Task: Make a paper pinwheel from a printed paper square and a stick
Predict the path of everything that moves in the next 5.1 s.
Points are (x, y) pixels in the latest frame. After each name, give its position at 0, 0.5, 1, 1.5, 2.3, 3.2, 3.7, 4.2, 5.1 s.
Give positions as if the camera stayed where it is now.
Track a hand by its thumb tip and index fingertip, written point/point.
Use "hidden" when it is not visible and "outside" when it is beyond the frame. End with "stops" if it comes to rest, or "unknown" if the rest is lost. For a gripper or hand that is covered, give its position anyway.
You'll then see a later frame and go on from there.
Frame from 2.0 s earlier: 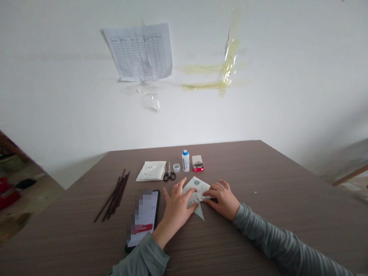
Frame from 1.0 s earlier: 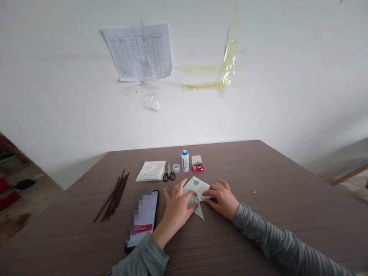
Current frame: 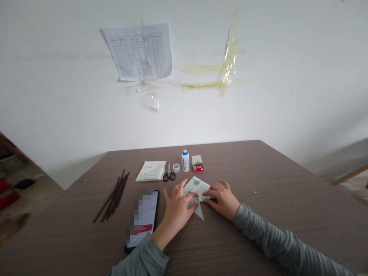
left hand: (192, 204)/(197, 197) (190, 203)/(192, 194) (186, 203)/(194, 190) (183, 195)/(192, 187) (191, 200)/(195, 189) (191, 202)/(192, 188) (191, 205)/(191, 190) (189, 205)/(188, 192) (188, 206)/(187, 193)
right hand: (205, 199)/(201, 198) (203, 199)/(200, 196) (208, 190)/(201, 190) (210, 197)/(201, 195) (208, 199)/(195, 193) (208, 199)/(198, 189) (208, 199)/(199, 192) (206, 181)/(198, 176) (193, 170)/(180, 163)

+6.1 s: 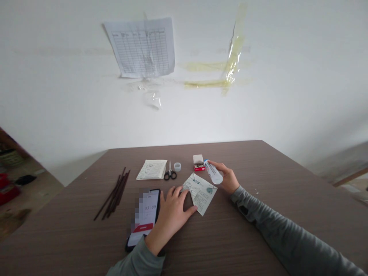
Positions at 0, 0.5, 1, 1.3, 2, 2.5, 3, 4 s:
white glue bottle with blue top: (213, 172) (210, 172) (204, 178) (203, 179) (202, 178) (211, 171) (210, 170) (214, 170)
right hand: (206, 175)/(205, 163) (202, 178)/(207, 179) (197, 187)/(203, 187) (197, 187)/(202, 187) (196, 187)/(204, 187) (201, 177)/(204, 174) (212, 171)/(205, 163) (213, 174)/(214, 165)

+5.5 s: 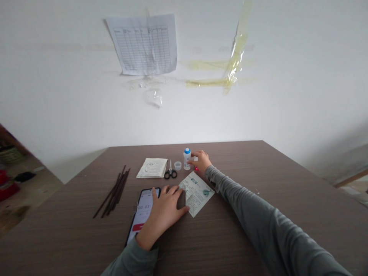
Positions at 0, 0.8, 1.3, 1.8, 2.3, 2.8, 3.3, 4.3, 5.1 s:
left hand: (182, 207)/(185, 191) (188, 204)/(188, 191) (191, 204)/(190, 193) (191, 203)/(190, 192) (194, 204)/(190, 191) (195, 206)/(196, 188) (196, 206)/(197, 188) (197, 206)/(199, 192) (196, 206)/(200, 194)
right hand: (187, 162)/(187, 158) (201, 184)/(196, 182) (201, 207)/(198, 196) (211, 197)/(201, 195) (207, 193)/(204, 198) (208, 192)/(201, 190) (207, 194)/(201, 195) (207, 194)/(201, 196) (206, 195)/(199, 194)

